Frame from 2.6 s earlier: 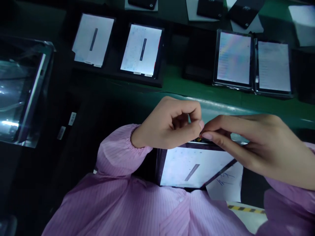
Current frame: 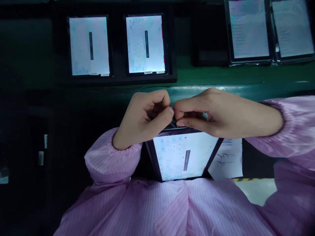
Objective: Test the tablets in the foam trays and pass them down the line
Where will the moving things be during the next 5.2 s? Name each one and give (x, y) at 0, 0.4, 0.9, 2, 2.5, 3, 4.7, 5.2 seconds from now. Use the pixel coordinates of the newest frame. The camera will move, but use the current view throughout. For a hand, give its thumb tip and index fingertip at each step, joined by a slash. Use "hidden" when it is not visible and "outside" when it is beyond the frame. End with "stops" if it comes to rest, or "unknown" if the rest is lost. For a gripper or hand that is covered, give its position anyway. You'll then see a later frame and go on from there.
tablet with lit screen: (184, 154) (183, 154) (182, 153) (174, 146) (178, 147) (174, 143) (190, 22) (190, 22)
black foam tray with note: (236, 159) (236, 159) (236, 159) (236, 159) (236, 159) (229, 170) (249, 37) (249, 37)
black foam tray: (118, 49) (118, 49) (118, 49) (118, 49) (150, 53) (164, 51) (180, 144) (201, 145)
tablet with lit screen: (90, 46) (90, 46) (90, 46) (90, 46) (116, 49) (132, 46) (148, 149) (194, 173)
tablet with lit screen: (146, 45) (146, 45) (146, 45) (146, 45) (182, 45) (198, 40) (225, 145) (241, 149)
small test card with orange tab: hidden hidden hidden (208, 75) (301, 145) stops
small test card with red-white tab: hidden hidden hidden hidden (282, 120) (282, 120) hidden (278, 75)
left hand: (181, 113)/(165, 120) (180, 112)/(163, 121) (171, 109)/(159, 120) (158, 94)/(158, 105) (139, 75)/(140, 74) (145, 59)/(146, 63) (148, 187)/(139, 155) (194, 180)/(197, 173)
right hand: (180, 123)/(185, 128) (178, 122)/(181, 125) (175, 121)/(180, 124) (217, 77)/(221, 81) (287, 184)/outside (288, 153)/(296, 139) (266, 76)/(277, 68) (282, 71)/(286, 67)

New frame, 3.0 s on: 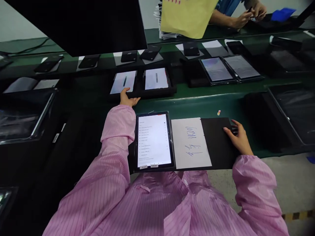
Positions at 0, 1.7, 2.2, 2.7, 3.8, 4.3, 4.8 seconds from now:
tablet with lit screen: (154, 140) (143, 73) stops
black foam tray with note: (187, 144) (166, 76) stops
black foam tray: (140, 84) (146, 123) (172, 136) (177, 142) stops
tablet with lit screen: (124, 83) (124, 117) (151, 135) (152, 139) (138, 131) (137, 139) (135, 151)
tablet with lit screen: (157, 79) (173, 121) (194, 131) stops
small test card with red-white tab: (219, 113) hidden (210, 92) hidden hidden hidden hidden
left hand: (131, 89)/(132, 91) (128, 150)/(123, 135) (168, 161)/(172, 158) (147, 117)/(148, 117) (124, 111)/(131, 118) (122, 120)/(132, 125) (128, 141)/(134, 142)
right hand: (225, 130)/(230, 123) (200, 91)/(204, 88) (209, 89)/(212, 88) (211, 86)/(213, 86) unknown

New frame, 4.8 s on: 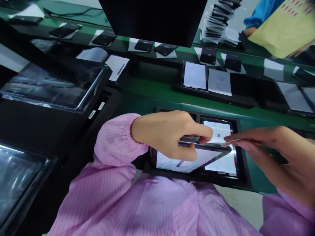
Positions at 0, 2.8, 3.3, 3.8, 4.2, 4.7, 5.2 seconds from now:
tablet with lit screen: (187, 157) (177, 125) stops
tablet with lit screen: (220, 149) (231, 152) (284, 154) (275, 157) (275, 154) (267, 153) (263, 153)
small test card with orange tab: hidden (282, 161) (283, 156) (286, 148) (290, 136) hidden hidden
left hand: (192, 148)/(200, 151) (226, 125)/(220, 126) (282, 128)/(291, 135) (294, 145)/(302, 149) (278, 130)/(275, 130) (276, 133)/(279, 131) (276, 131)/(277, 130)

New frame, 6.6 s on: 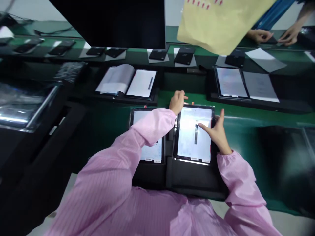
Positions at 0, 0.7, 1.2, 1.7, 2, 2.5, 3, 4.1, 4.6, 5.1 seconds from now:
left hand: (181, 90)/(184, 93) (153, 139)/(152, 137) (131, 121)/(134, 113) (131, 120)/(135, 114) (136, 119)/(140, 113) (137, 121)/(143, 117) (138, 121)/(143, 118) (138, 166)/(127, 142) (138, 165)/(126, 142) (182, 170)/(175, 136)
right hand: (200, 122)/(222, 107) (220, 128)/(227, 117) (200, 130)/(204, 121) (203, 123)/(206, 113) (204, 138)/(199, 128) (193, 121)/(193, 112) (191, 122)/(191, 113) (139, 108)/(148, 109) (142, 105)/(147, 105) (236, 130)/(243, 133)

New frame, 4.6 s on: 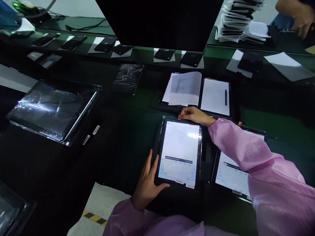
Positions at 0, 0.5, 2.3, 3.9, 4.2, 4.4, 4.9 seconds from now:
black foam tray: (207, 174) (207, 174) (210, 180) (266, 114) stops
tablet with lit screen: (180, 153) (182, 152) (184, 155) (235, 98) stops
tablet with lit screen: (236, 165) (236, 165) (244, 164) (300, 113) stops
black foam tray: (199, 94) (199, 94) (225, 101) (230, 216) (216, 222) (212, 224) (200, 230)
tablet with lit screen: (216, 96) (216, 96) (249, 101) outside outside outside outside
curled handwritten paper sheet: (185, 88) (185, 88) (211, 89) (200, 190) (206, 222) (208, 234) outside
small test card with red-white tab: (180, 117) hidden (310, 186) stops
left hand: (166, 182)/(157, 155) (222, 200)/(224, 162) (188, 87)/(187, 91) (132, 200)/(137, 197) unknown
right hand: (177, 115)/(182, 116) (297, 160)/(307, 166) (251, 217)/(258, 205) outside/(291, 202) unknown

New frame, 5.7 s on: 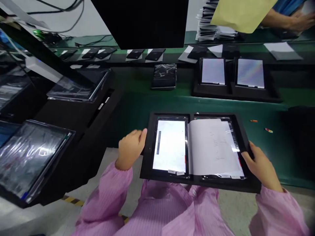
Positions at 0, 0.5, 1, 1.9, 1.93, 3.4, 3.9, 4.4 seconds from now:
black foam tray: (193, 151) (192, 147) (193, 144) stops
tablet with lit screen: (170, 146) (172, 140) (173, 139) (173, 139) (173, 139) (172, 142) (171, 135) (159, 133)
small test card with orange tab: (254, 121) (254, 121) (254, 121) (254, 121) (254, 121) (254, 121) (230, 118) (181, 112)
left hand: (147, 132)/(145, 143) (166, 118)/(165, 120) (171, 113)/(172, 114) (158, 132)/(156, 134) (158, 131)/(158, 132) (166, 119)/(165, 117) (163, 110)/(165, 117) (163, 120)/(167, 123)
right hand: (244, 151)/(244, 141) (223, 145)/(233, 138) (216, 149)/(232, 136) (236, 147)/(239, 132) (234, 146)/(238, 130) (257, 121)/(259, 119) unknown

